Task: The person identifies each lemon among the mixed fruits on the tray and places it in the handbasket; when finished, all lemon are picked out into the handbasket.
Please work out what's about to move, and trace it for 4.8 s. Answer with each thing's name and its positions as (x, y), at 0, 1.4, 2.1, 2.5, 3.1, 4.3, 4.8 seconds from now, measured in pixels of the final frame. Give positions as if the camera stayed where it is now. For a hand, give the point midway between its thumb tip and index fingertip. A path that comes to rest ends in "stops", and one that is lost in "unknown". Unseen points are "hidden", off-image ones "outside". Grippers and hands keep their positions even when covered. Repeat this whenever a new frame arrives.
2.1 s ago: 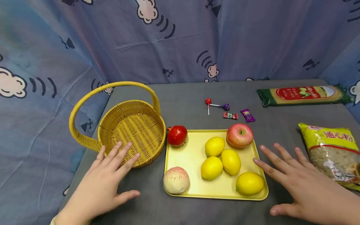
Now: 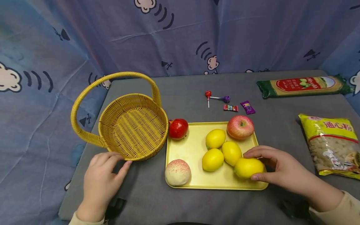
yellow lemon: (249, 169) (168, 137) (141, 136) (139, 144) (141, 146) (146, 146) (146, 146)
right hand: (252, 166) (172, 136) (144, 133) (141, 143) (143, 145) (147, 136) (176, 132)

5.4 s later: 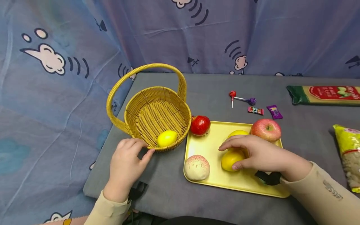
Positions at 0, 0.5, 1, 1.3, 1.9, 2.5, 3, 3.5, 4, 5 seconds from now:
yellow lemon: (232, 161) (233, 160) (231, 158) (230, 158) (226, 156) (214, 143) (195, 127) (174, 114) (171, 118) (174, 129)
right hand: (230, 159) (235, 164) (234, 161) (234, 161) (228, 159) (216, 147) (197, 128) (176, 114) (174, 119) (178, 131)

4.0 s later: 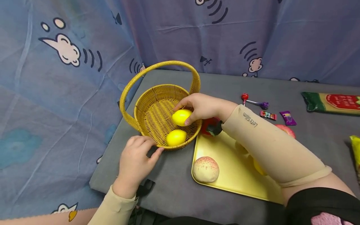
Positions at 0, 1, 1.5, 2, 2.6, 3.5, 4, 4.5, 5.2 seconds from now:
yellow lemon: (182, 117) (184, 129) (185, 130) (187, 128) stops
yellow lemon: (259, 167) (259, 167) (259, 167) (259, 167) (259, 167) (259, 167) (259, 167) (268, 164) (268, 171)
right hand: (185, 118) (188, 131) (187, 132) (186, 129) (197, 126) (244, 130) (258, 148) (266, 163) (263, 169)

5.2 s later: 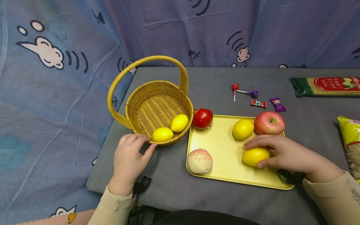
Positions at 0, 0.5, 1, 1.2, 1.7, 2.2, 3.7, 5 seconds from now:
yellow lemon: (256, 156) (250, 151) (234, 137) (224, 130) (199, 114) (166, 96) (166, 114) (168, 115)
right hand: (255, 157) (250, 152) (236, 140) (227, 134) (203, 116) (169, 96) (167, 115) (165, 113)

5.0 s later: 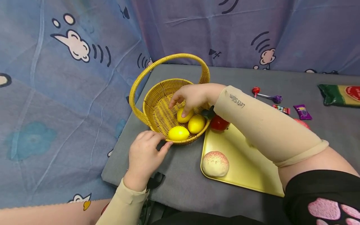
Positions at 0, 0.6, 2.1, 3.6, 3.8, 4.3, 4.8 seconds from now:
yellow lemon: (264, 136) (264, 136) (264, 135) (255, 132) (253, 133) (240, 133) (217, 127)
right hand: (182, 112) (198, 111) (260, 137) (255, 135) (252, 135) (240, 136) (217, 129)

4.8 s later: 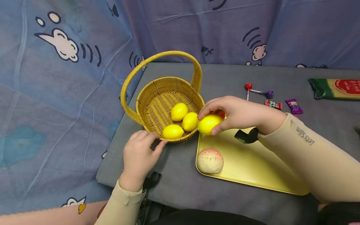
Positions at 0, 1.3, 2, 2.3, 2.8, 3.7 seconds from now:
yellow lemon: (210, 124) (156, 106) (158, 114) (158, 118) stops
right hand: (210, 127) (157, 106) (158, 115) (159, 119) (160, 122) (159, 117)

